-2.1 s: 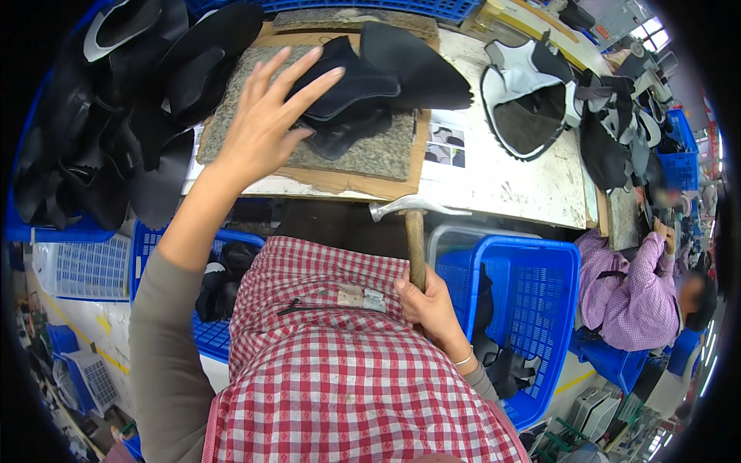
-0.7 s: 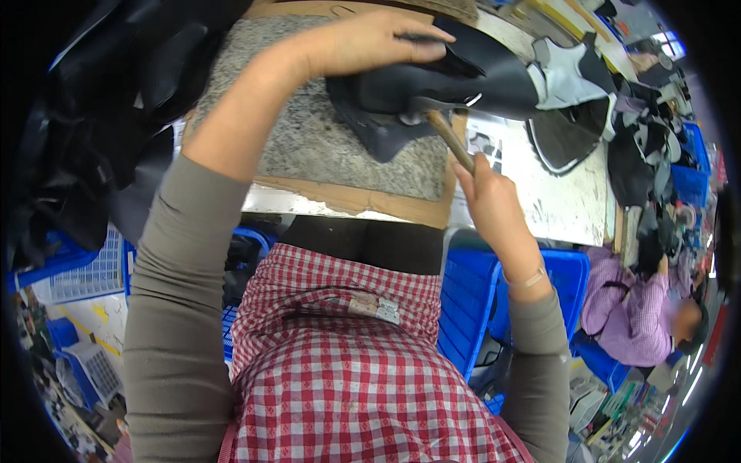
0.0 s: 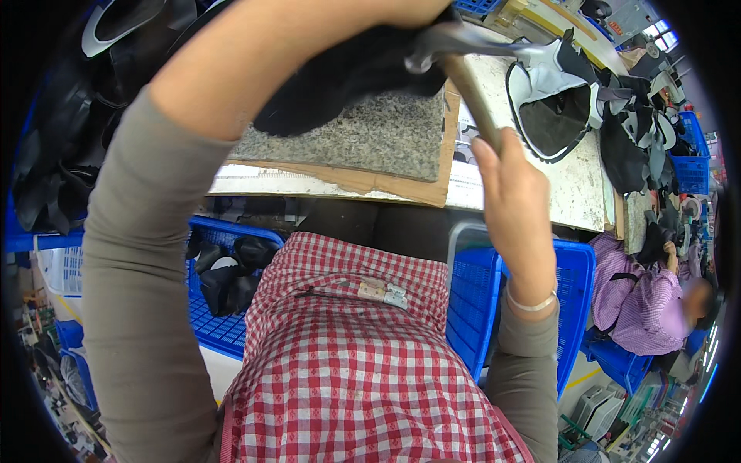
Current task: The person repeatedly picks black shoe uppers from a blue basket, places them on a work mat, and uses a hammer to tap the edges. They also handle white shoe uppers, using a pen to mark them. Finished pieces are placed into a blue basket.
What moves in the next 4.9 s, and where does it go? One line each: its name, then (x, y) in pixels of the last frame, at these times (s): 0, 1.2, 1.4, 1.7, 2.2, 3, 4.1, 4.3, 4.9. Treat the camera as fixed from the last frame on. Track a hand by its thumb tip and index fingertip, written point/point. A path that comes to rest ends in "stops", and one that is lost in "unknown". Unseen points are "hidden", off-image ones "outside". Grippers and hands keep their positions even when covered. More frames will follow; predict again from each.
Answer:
claw hammer with wooden handle: (465, 83) (429, 122) (404, 141) (391, 181) (359, 217) (347, 211) (420, 210) (441, 146) (395, 112)
black shoe upper: (342, 72) (359, 108) (360, 103) (267, 169) hidden hidden hidden hidden hidden
black shoe upper: (155, 158) (155, 158) (155, 158) (155, 158) (155, 158) (165, 149) (339, 86) stops
left hand: outside (351, 113)/(356, 74) (357, 109)/(357, 68) (252, 212)/(230, 158) (105, 73)/(88, 46) (157, 153)/(142, 152) (314, 94)/(333, 53) (304, 115)/(315, 63) (313, 99)/(311, 60)
right hand: (477, 153)/(489, 150) (443, 153)/(460, 154) (413, 166)/(430, 167) (405, 211)/(420, 213) (372, 252)/(392, 252) (346, 251)/(363, 249) (421, 239)/(432, 246) (448, 190)/(459, 200) (407, 136)/(426, 141)

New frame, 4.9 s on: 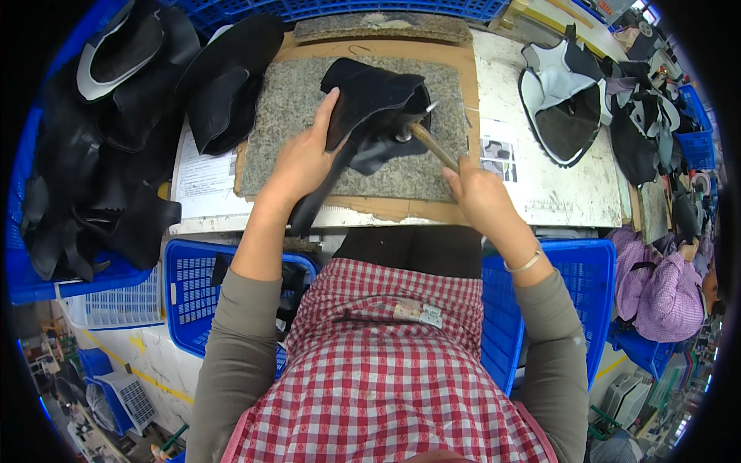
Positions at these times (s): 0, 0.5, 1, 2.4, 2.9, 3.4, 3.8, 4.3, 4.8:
claw hammer with wooden handle: (427, 140) (408, 143) (452, 152) (450, 156) (419, 140) (391, 170) stops
black shoe upper: (365, 118) (364, 124) (382, 114) (430, 117) (281, 42) (452, 294) (459, 328) (457, 327) (486, 314)
left hand: (344, 133)/(336, 91) (343, 138)/(333, 94) (396, 63)/(421, 29) (384, 101)/(417, 82) (211, 95)/(238, 91) (430, 195)/(425, 175) (445, 302)/(450, 282) (440, 304)/(443, 286) (436, 375)/(434, 380)
right hand: (445, 168)/(462, 170) (424, 179)/(440, 178) (466, 198)/(480, 198) (460, 187)/(475, 187) (446, 159)/(458, 127) (458, 297)/(460, 278) (459, 307)/(473, 291) (459, 310)/(470, 298) (479, 376)/(479, 365)

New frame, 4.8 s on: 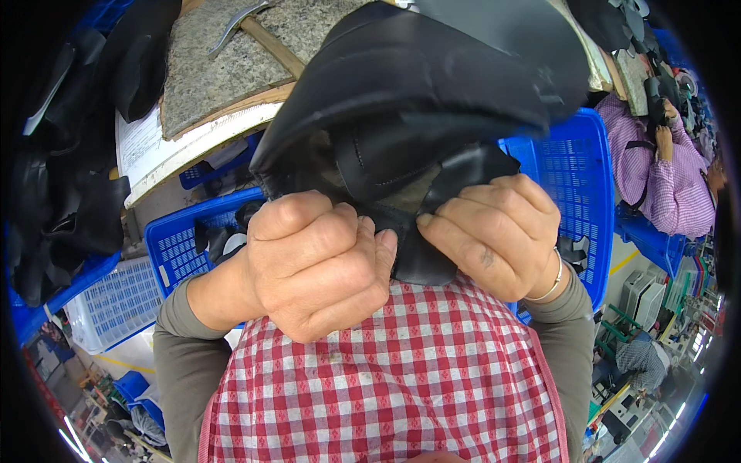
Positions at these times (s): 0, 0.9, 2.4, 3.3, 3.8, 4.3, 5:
black shoe upper: (405, 133) (398, 188) (388, 161) (383, 161) (391, 173) stops
left hand: (373, 246)/(365, 251) (373, 160)/(360, 145) (386, 223)/(381, 213) (385, 216)/(375, 203) (372, 247)/(371, 239) (377, 243)/(374, 231) (369, 243)/(377, 227)
right hand: (441, 242)/(428, 219) (368, 123)/(401, 145) (390, 179)/(393, 196) (387, 175)/(381, 208) (380, 189)/(392, 209) (386, 175)/(399, 213) (386, 206)/(387, 219)

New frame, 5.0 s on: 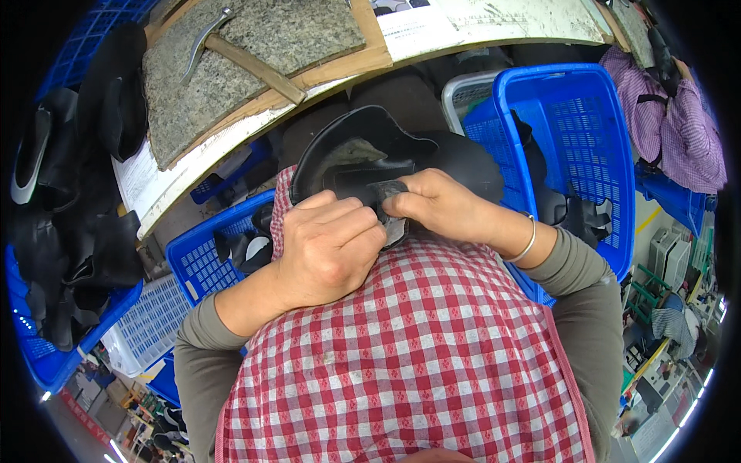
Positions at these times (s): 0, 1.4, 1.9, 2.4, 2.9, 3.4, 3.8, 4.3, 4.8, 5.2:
black shoe upper: (384, 164) (385, 186) (373, 181) (368, 188) (369, 187) (371, 188) (372, 188) (373, 189) (360, 178) (357, 179)
left hand: (371, 246)/(376, 230) (347, 134)/(345, 141) (363, 222)/(341, 193) (362, 192)/(334, 173) (362, 185)/(342, 167) (363, 189)/(348, 170) (363, 190)/(348, 170) (358, 190)/(347, 173) (317, 170)/(316, 158) (317, 185)/(319, 164)
right hand: (385, 204)/(390, 215) (381, 139)/(369, 131) (394, 162)/(389, 148) (390, 159)/(383, 151) (395, 164)/(383, 154) (397, 169)/(385, 156) (399, 168)/(389, 155) (394, 173)/(385, 160) (359, 194)/(355, 160) (351, 198)/(348, 172)

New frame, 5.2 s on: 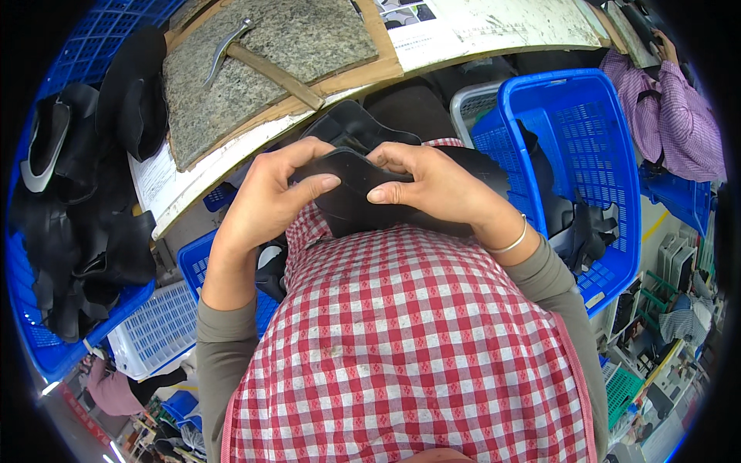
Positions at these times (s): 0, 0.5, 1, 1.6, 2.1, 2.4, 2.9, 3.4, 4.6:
black shoe upper: (373, 179) (375, 177) (377, 179) (383, 192) (375, 197) (383, 202) (380, 202) (377, 202) (389, 136)
left hand: (335, 184)/(338, 165) (344, 178)/(345, 164) (357, 171)/(356, 154) (370, 182)/(360, 155) (377, 168)/(371, 161) (374, 172)/(373, 164) (373, 176)/(364, 140) (378, 168)/(377, 167) (377, 260)/(378, 272)
right hand: (368, 196)/(364, 174) (366, 194)/(371, 176) (370, 184)/(390, 170) (383, 162)/(377, 159) (393, 160)/(395, 154) (392, 166)/(392, 157) (379, 158)/(395, 151) (384, 187)/(410, 180) (429, 214)/(418, 203)

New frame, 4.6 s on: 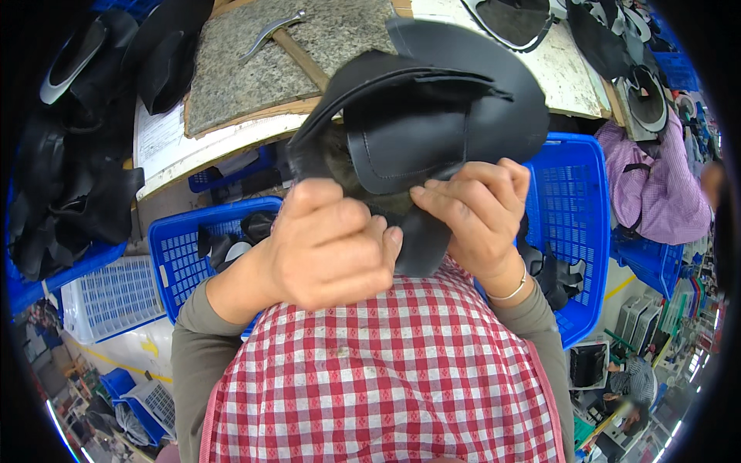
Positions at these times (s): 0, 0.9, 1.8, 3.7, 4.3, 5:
claw hammer with wooden handle: (296, 53) (296, 53) (288, 23) (365, 38) (333, 22) (314, 61)
black shoe upper: (417, 133) (211, 21) (293, 4) (306, 24) (287, 29) (229, 254)
left hand: (380, 238)/(383, 245) (147, 57)/(144, 20) outside (282, 59)/(296, 8) (287, 47)/(266, 6) (230, 267)/(219, 256)
right hand: (430, 210)/(426, 195) (375, 72)/(377, 52) (335, 42)/(360, 39) (392, 72)/(411, 77) (372, 60)/(388, 62) (356, 81)/(363, 81)

